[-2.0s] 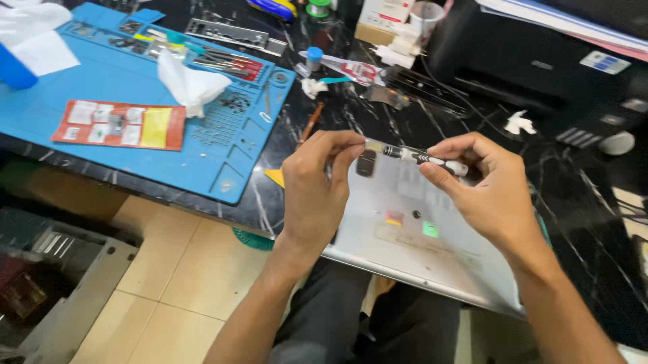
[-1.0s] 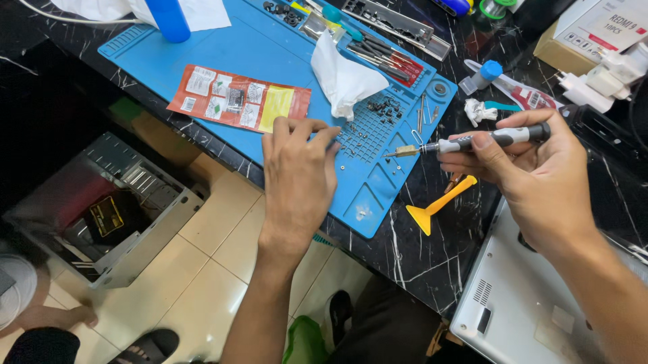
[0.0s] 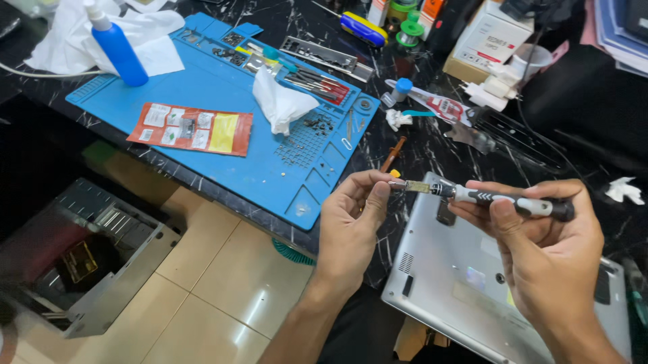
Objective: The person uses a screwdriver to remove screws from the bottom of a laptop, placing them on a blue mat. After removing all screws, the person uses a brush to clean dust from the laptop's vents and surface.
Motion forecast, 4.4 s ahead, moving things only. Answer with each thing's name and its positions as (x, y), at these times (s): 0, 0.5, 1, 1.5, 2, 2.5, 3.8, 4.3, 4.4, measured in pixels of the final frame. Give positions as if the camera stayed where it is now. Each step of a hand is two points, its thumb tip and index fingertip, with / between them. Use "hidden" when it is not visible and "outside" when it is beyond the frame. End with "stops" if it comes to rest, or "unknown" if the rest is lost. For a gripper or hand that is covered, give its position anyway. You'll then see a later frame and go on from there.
black and white precision screwdriver: (484, 198) (553, 236) (507, 241) (469, 270) (452, 287) (434, 288) (429, 276) (425, 277) (430, 273)
tiny laptop screw: (391, 183) (446, 203) (415, 215) (405, 297) hidden hidden hidden hidden hidden
left hand: (386, 182)/(392, 180) (443, 199)/(456, 204) (416, 218)/(421, 213) (414, 320)/(405, 270) (409, 314)/(399, 275) (409, 314)/(391, 286) (278, 166)/(275, 153) (280, 157)/(278, 153) (279, 154)/(277, 152)
right hand: (499, 203)/(525, 197) (566, 242)/(613, 248) (527, 250)/(553, 248) (463, 284)/(464, 236) (443, 304)/(449, 302) (394, 290)/(446, 282) (414, 295)/(415, 264) (405, 288)/(427, 270) (395, 284)/(438, 266)

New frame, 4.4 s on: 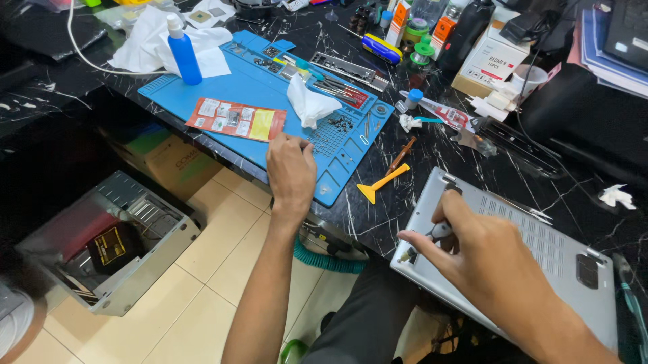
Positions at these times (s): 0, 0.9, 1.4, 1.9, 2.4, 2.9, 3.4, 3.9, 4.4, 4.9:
black and white precision screwdriver: (435, 234) (442, 237) (441, 231) (436, 241) (565, 276) (601, 293) (602, 301) (645, 340) (595, 331) (582, 334)
tiny laptop screw: hidden hidden hidden hidden (439, 244) (491, 258) (515, 267) (535, 329) hidden hidden
left hand: (310, 145)/(308, 144) (307, 146)/(307, 149) (377, 221)/(380, 219) (391, 235)/(386, 210) (440, 247)/(428, 218) (492, 261)/(482, 233) (509, 268)/(504, 246) (523, 347)/(523, 311) (489, 327)/(518, 300) (491, 327)/(519, 301)
right hand: (406, 243)/(442, 227) (402, 242)/(447, 229) (416, 246)/(440, 233) (416, 257)/(427, 241) (571, 274)/(618, 287) (615, 298)/outside (621, 307)/outside outside (581, 341)/(593, 314) (539, 326)/(591, 331)

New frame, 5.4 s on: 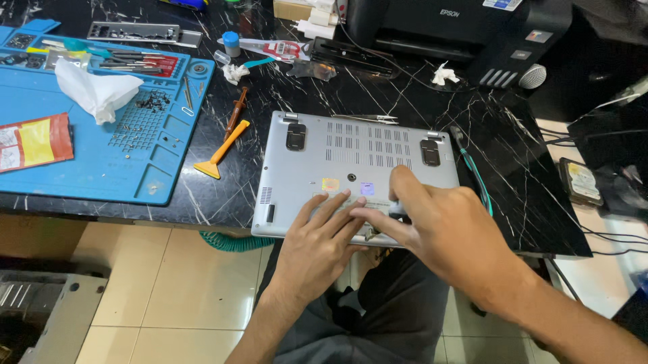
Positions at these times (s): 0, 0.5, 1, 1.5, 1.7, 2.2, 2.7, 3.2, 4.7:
black and white precision screwdriver: (397, 216) (399, 208) (400, 212) (399, 210) (400, 219) (399, 218) (330, 173) (261, 136) (482, 218)
left hand: (363, 243)/(364, 212) (362, 244)/(364, 214) (363, 245)/(365, 213) (360, 244)/(365, 213) (357, 242)/(363, 214) (360, 243)/(368, 212) (262, 197)/(270, 189) (139, 143)/(117, 144) (410, 171)/(416, 180)
right hand: (359, 218)/(409, 200) (368, 221)/(402, 199) (369, 221)/(399, 207) (372, 226)/(396, 208) (388, 237)/(387, 222) (381, 234)/(395, 220) (333, 174)/(357, 155) (256, 138)/(280, 127) (496, 228)/(523, 235)

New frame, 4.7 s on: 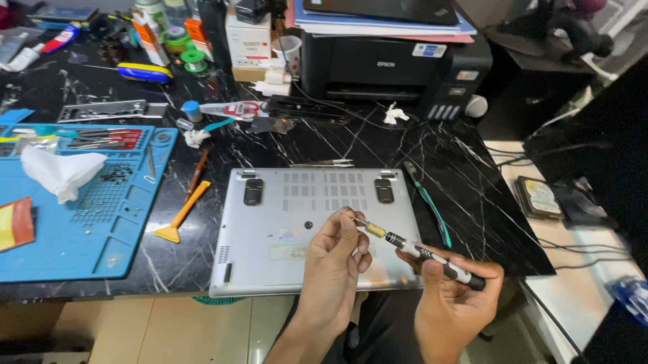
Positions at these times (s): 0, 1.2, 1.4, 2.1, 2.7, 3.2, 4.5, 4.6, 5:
black and white precision screwdriver: (421, 253) (491, 252) (505, 250) (490, 254) (466, 251) (471, 249) stops
tiny laptop screw: (354, 217) (413, 227) (427, 258) hidden hidden hidden hidden hidden hidden
left hand: (348, 215)/(356, 222) (410, 258)/(417, 243) (422, 312)/(425, 261) (412, 296)/(430, 270) (412, 300)/(425, 267) (413, 298)/(429, 264) (414, 295)/(427, 249) (411, 294)/(431, 247) (412, 290)/(432, 246)
right hand: (433, 262)/(461, 265) (511, 251)/(538, 256) (503, 248)/(534, 223) (479, 260)/(486, 239) (460, 263)/(460, 249) (442, 252)/(478, 242) (439, 254)/(480, 246) (454, 262)/(455, 246) (440, 248)/(485, 242)

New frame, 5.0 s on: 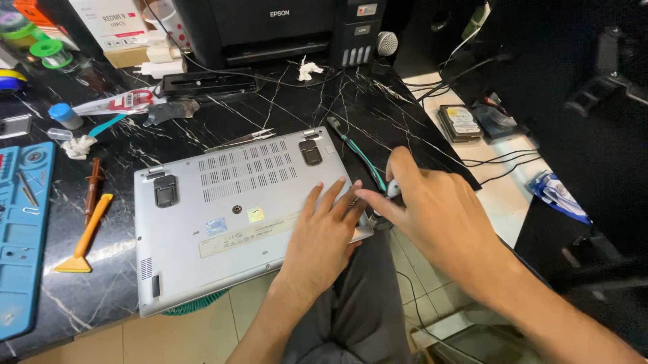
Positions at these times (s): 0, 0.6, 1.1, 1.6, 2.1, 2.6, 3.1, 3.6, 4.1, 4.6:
black and white precision screwdriver: (392, 191) (389, 198) (392, 190) (392, 202) (195, 177) outside outside (6, 172) (212, 156) (249, 172)
tiny laptop screw: hidden hidden hidden hidden hidden hidden hidden hidden (112, 205) (156, 198)
left hand: (356, 244)/(363, 197) (358, 243)/(363, 197) (356, 242)/(360, 201) (368, 245)/(368, 207) (148, 229)/(147, 195) outside outside outside (111, 209)/(97, 211) (156, 200)/(132, 194)
right hand: (363, 198)/(402, 180) (372, 221)/(379, 195) (365, 213)/(393, 184) (375, 218)/(392, 201) (198, 172)/(213, 152) outside outside outside/(23, 143) (213, 151)/(233, 136) (253, 169)/(274, 154)

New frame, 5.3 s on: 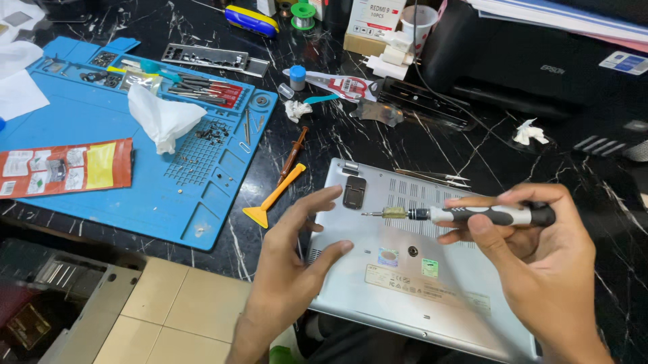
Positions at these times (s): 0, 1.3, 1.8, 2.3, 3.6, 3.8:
black and white precision screwdriver: (460, 214) (313, 191) (309, 192) (309, 189) (322, 182) (300, 166)
left hand: (347, 243)/(338, 189) (322, 249)/(312, 198) (337, 246)/(310, 201) (336, 247)/(311, 204) (325, 240)/(303, 203) (278, 222)/(259, 194)
right hand: (475, 219)/(503, 207) (298, 205)/(304, 188) (318, 209)/(296, 176) (307, 211)/(300, 169) (307, 202)/(317, 183) (297, 170)/(315, 151)

